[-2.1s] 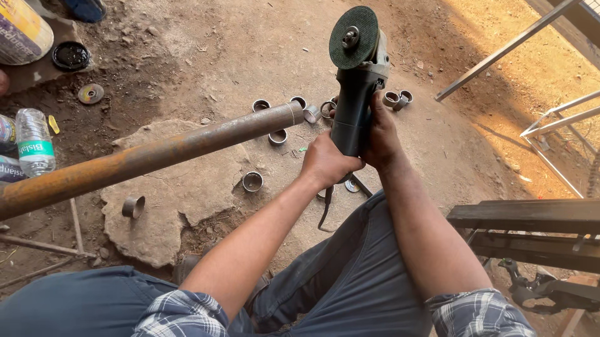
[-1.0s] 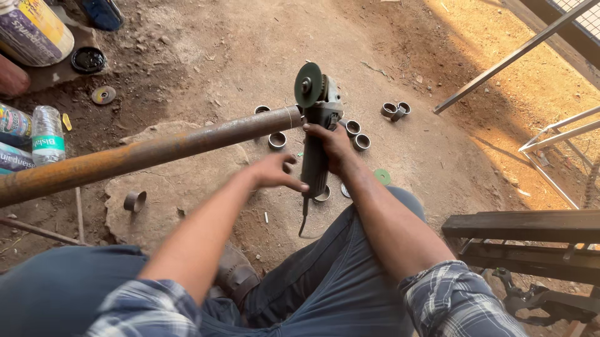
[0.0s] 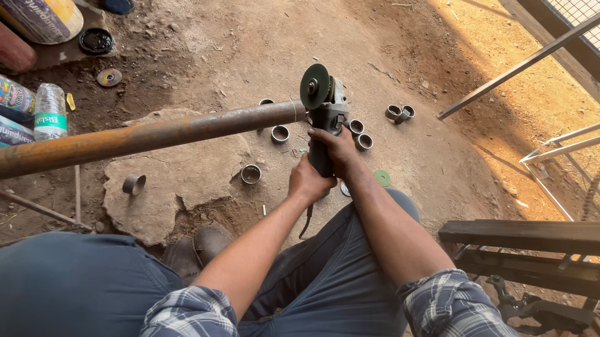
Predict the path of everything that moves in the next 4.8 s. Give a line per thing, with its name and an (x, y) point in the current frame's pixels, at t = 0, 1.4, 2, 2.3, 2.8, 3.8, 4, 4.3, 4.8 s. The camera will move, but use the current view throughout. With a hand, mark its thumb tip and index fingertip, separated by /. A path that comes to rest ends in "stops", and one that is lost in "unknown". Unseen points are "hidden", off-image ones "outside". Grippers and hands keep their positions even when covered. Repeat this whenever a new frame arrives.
angle grinder: (324, 118) (322, 138) stops
left hand: (335, 181)/(315, 160) (187, 140)/(189, 131) (189, 137)/(189, 128) stops
right hand: (311, 130)/(317, 126) (309, 147)/(320, 139) stops

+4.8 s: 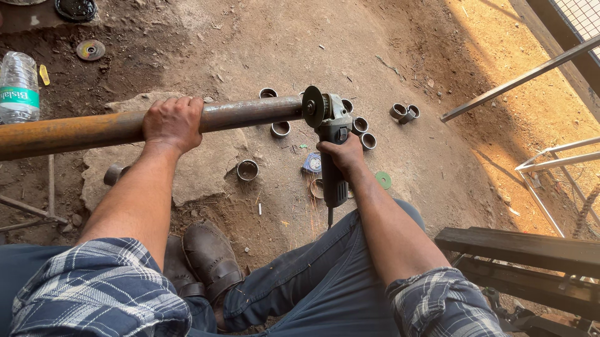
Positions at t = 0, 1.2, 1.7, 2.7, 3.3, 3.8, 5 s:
angle grinder: (333, 137) (333, 137) (333, 139) (335, 139) (346, 130) (338, 135) (337, 140)
right hand: (319, 147)/(329, 139) (319, 148)/(329, 140) (320, 149)/(330, 142) (321, 150)/(330, 142) (332, 138)/(337, 136) (326, 145)/(331, 140) (324, 151)/(332, 144)

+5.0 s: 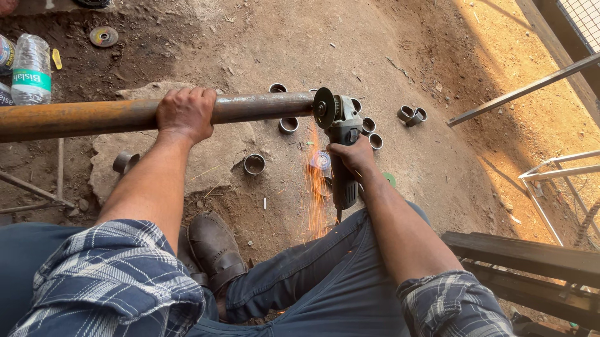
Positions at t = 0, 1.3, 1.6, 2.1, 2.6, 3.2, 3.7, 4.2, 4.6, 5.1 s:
left hand: (203, 114)/(202, 104) (202, 114)/(203, 103) (202, 114)/(203, 103) (202, 115)/(203, 103) (201, 128)/(205, 110) (203, 104)/(205, 100) (204, 105)/(206, 99) (204, 108)/(206, 98) (204, 110)/(207, 101) (204, 118)/(206, 103)

